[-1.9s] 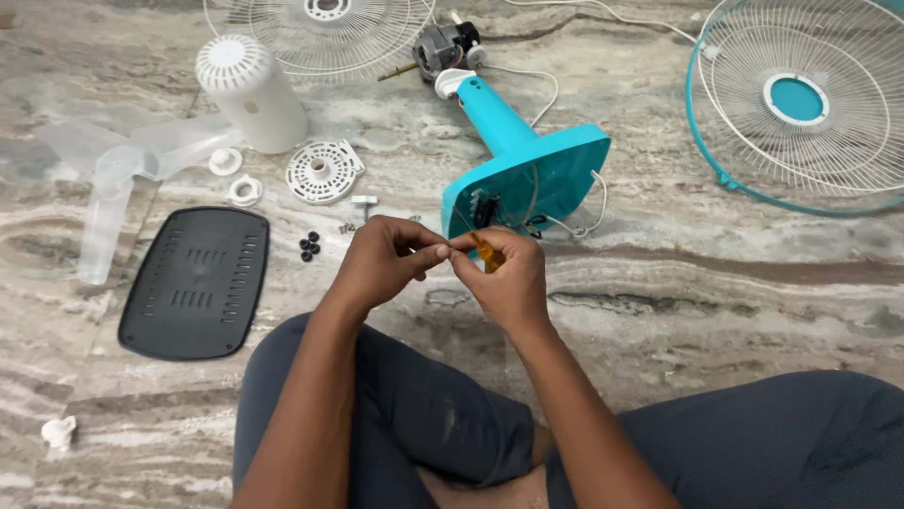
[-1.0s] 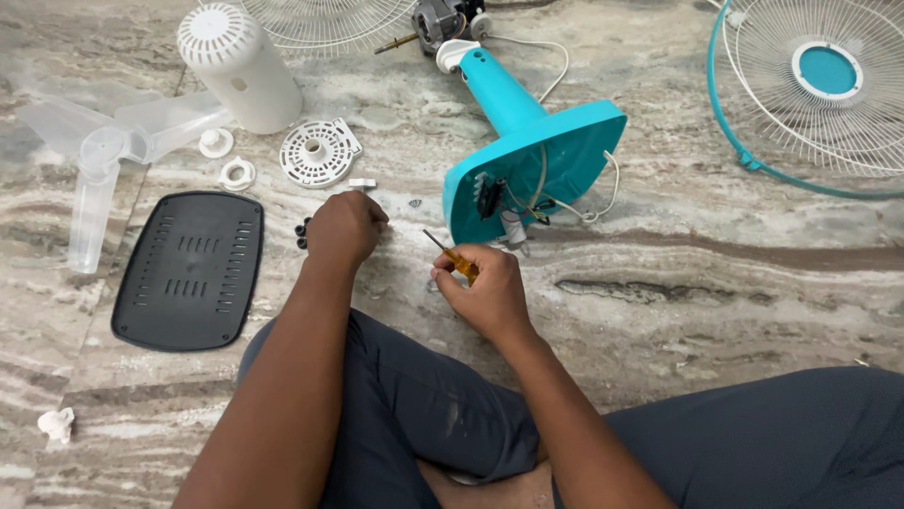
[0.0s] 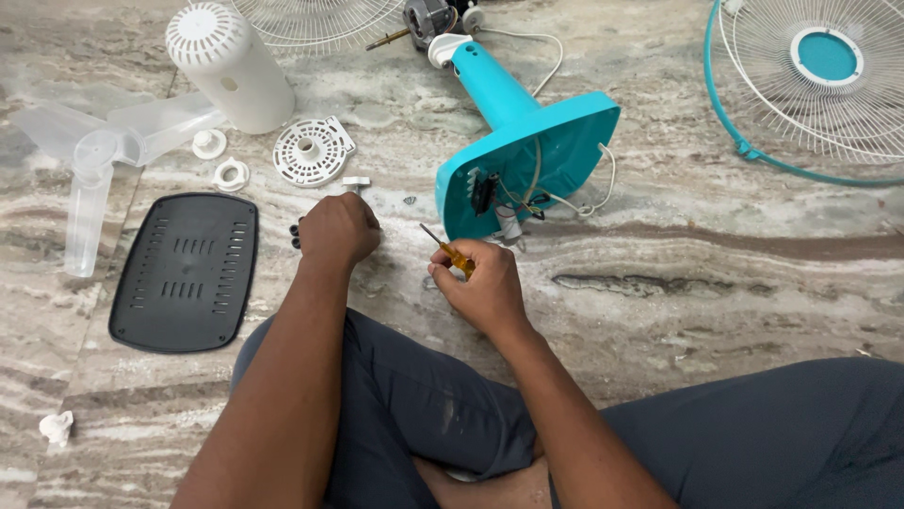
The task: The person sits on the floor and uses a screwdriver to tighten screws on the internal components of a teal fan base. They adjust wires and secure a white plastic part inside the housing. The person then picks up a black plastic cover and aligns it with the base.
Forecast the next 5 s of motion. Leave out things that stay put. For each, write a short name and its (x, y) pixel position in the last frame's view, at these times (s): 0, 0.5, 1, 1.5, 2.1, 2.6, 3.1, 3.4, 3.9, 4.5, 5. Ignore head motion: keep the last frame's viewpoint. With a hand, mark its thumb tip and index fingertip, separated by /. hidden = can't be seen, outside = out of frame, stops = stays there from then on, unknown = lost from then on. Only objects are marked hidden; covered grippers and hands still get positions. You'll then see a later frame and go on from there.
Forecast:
yellow-handled screwdriver: (451, 252) (450, 252) (445, 255) (443, 257) (515, 198) (534, 199) (549, 171) (550, 174) (541, 174) (525, 180) (509, 183)
teal fan base with stand: (523, 146) (523, 146) (523, 146) (523, 146) (523, 146) (523, 146) (521, 128) stops
small metal screw: (407, 201) (407, 201) (407, 201) (405, 201) (461, 212) (501, 208) hidden hidden hidden hidden hidden
left hand: (364, 230)/(371, 229) (367, 218)/(373, 215) (405, 200)/(400, 190) (404, 206)/(399, 202) (454, 216)/(452, 204) (499, 218)/(497, 203) (484, 205)/(440, 185) (489, 206)/(468, 186) (477, 194)/(473, 183) stops
right hand: (433, 266)/(438, 261) (433, 266)/(437, 261) (428, 267)/(433, 261) (428, 269)/(431, 264) (485, 204)/(487, 215) (505, 206)/(500, 210) (517, 174)/(512, 173) (510, 176)/(513, 176) (497, 181)/(499, 177) (483, 181)/(485, 179) (484, 178)/(490, 173)

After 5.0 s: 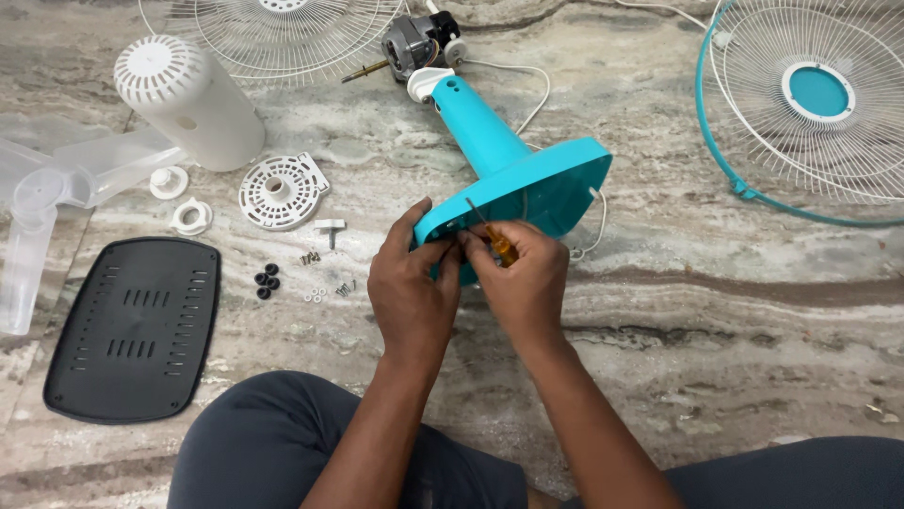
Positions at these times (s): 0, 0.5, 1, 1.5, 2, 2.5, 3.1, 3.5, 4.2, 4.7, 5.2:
yellow-handled screwdriver: (496, 239) (488, 237) (528, 221) (519, 361) (514, 320) (525, 235) (521, 242) (511, 241) (505, 245) (477, 250) (472, 250)
teal fan base with stand: (510, 178) (508, 179) (507, 178) (505, 194) (506, 200) (507, 188) (507, 183) (507, 183) (509, 183) stops
right hand: (468, 233)/(474, 226) (462, 236)/(485, 236) (501, 223)/(505, 224) (521, 404)/(532, 384) (496, 343)/(503, 331) (474, 236)/(476, 230) (470, 238)/(473, 235) (469, 235)/(470, 235) (467, 238)/(469, 236) (470, 241)/(481, 238) (470, 232)/(489, 248)

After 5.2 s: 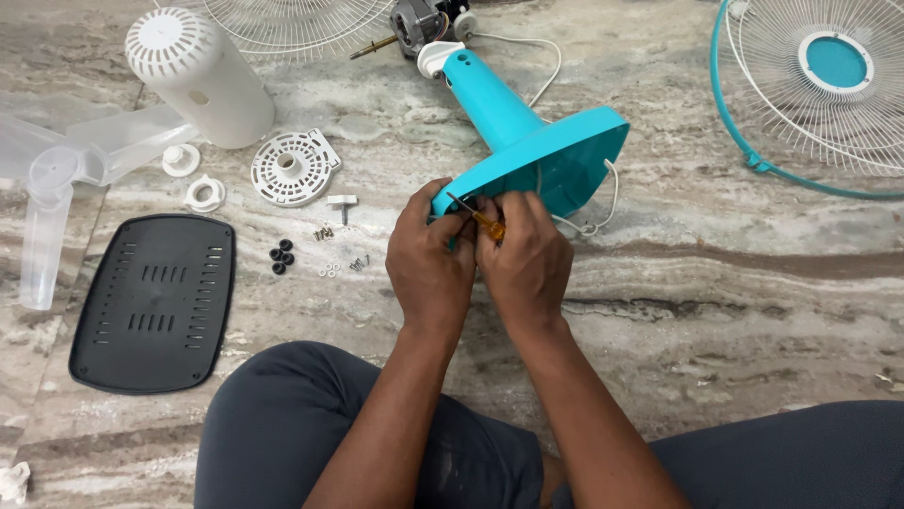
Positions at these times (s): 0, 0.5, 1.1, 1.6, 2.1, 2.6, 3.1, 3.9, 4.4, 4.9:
yellow-handled screwdriver: (484, 222) (487, 223) (484, 221) (483, 217) (482, 215) (492, 212) (525, 218) (510, 258) stops
right hand: (482, 203)/(501, 220) (481, 216)/(499, 213) (481, 218)/(497, 216) (474, 215)/(493, 210) (474, 214)/(493, 209) (473, 204)/(490, 208) (526, 235)/(530, 204) (507, 265)/(512, 247) stops

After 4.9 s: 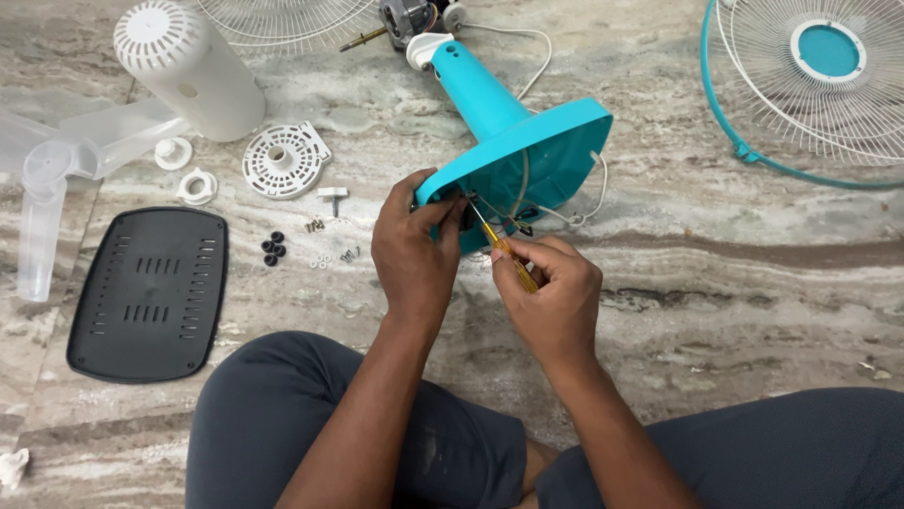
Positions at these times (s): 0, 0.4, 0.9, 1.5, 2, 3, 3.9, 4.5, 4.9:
yellow-handled screwdriver: (501, 249) (503, 244) (501, 244) (498, 246) (507, 244) (490, 232) (493, 232) (494, 241) (493, 243)
right hand: (497, 253)/(502, 238) (500, 250)/(505, 235) (498, 253)/(507, 232) (507, 237)/(492, 263) (505, 252)/(513, 239) (498, 241)/(502, 251) (506, 229)/(488, 256) (492, 253)/(500, 241) (502, 235)/(492, 251)

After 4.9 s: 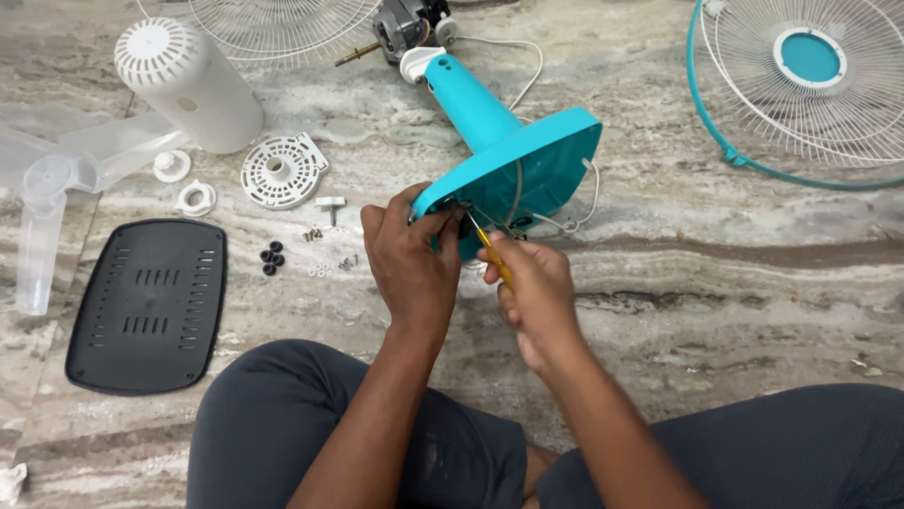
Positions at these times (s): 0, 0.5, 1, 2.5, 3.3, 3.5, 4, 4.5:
yellow-handled screwdriver: (489, 249) (492, 240) (486, 236) (488, 243) (492, 250) (469, 269) (440, 298) (440, 299)
left hand: (456, 217)/(451, 208) (456, 217)/(453, 208) (457, 218)/(452, 208) (430, 231)/(446, 215) (340, 211)/(345, 199) (350, 249)/(345, 239) (375, 214)/(370, 203) (379, 219)/(376, 214)
right hand: (498, 241)/(488, 257) (488, 255)/(500, 245) (497, 237)/(484, 260) (478, 235)/(489, 245) (511, 252)/(494, 269) (483, 264)/(474, 287) (450, 289)/(464, 308) (449, 294)/(463, 310)

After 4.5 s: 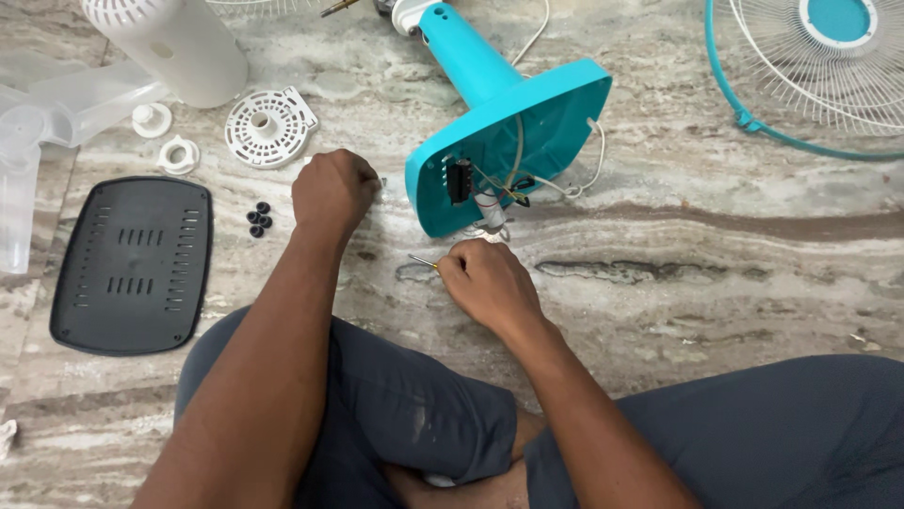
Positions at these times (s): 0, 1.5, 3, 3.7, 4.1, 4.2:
yellow-handled screwdriver: (435, 266) (513, 228) (499, 210) stops
left hand: (375, 186)/(372, 181) (451, 227)/(400, 199) (449, 213)/(420, 218) stops
right hand: (444, 261)/(458, 278) (485, 224)/(483, 221) (466, 208)/(470, 211) (471, 206)/(465, 225) stops

